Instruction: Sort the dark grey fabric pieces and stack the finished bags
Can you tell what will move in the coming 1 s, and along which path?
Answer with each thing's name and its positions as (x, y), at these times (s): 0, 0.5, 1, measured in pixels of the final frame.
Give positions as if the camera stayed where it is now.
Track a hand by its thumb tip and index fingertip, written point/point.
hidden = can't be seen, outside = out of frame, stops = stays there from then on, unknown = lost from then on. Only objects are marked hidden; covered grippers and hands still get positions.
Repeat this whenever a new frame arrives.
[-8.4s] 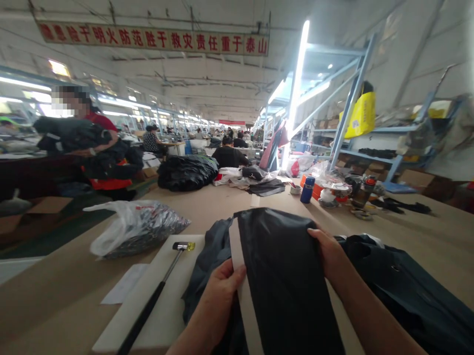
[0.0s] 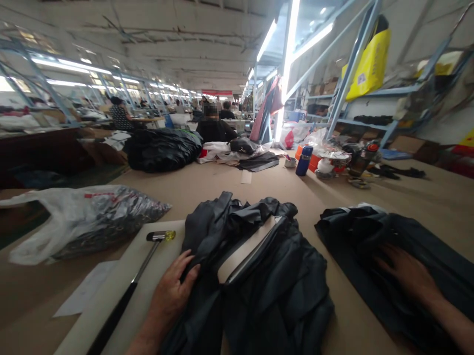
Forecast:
dark grey fabric bag: (400, 261) (410, 271) (410, 271)
dark grey fabric bag: (274, 276) (274, 276) (275, 293)
left hand: (197, 266)/(195, 258) (198, 266)/(195, 258) (216, 251)/(214, 240)
right hand: (377, 257)/(376, 251) (295, 254)/(288, 250) (259, 265)/(252, 250)

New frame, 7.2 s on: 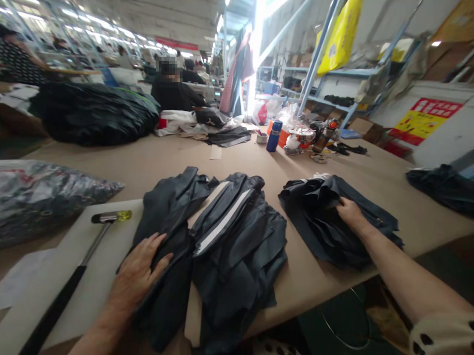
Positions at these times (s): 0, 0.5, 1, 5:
dark grey fabric bag: (327, 203) (344, 220) stops
dark grey fabric bag: (238, 242) (238, 242) (239, 256) (247, 208)
left hand: (168, 257)/(165, 236) (170, 255)/(165, 237) (167, 254)/(163, 237) (182, 249)/(177, 229)

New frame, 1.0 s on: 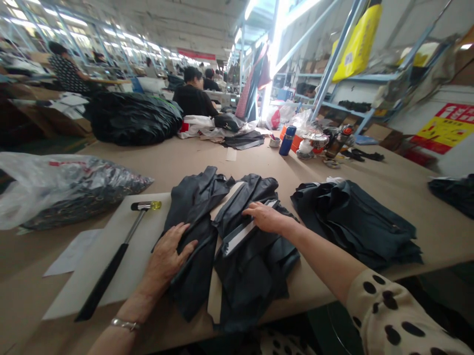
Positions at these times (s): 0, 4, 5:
dark grey fabric bag: (256, 247) (263, 204) (324, 171)
left hand: (192, 240)/(187, 226) (203, 238)/(198, 220) unknown
right hand: (259, 219)/(242, 216) (287, 180)/(293, 192) (358, 152)/(358, 153)

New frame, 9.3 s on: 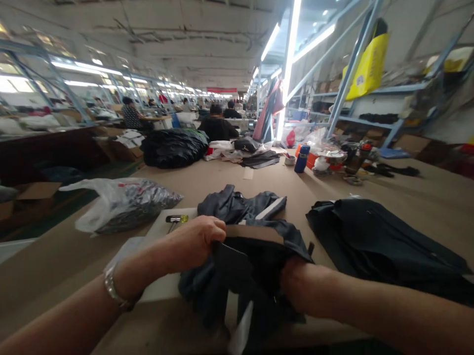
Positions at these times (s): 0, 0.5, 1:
right hand: (296, 309)/(296, 313) (261, 238)/(261, 243) unknown

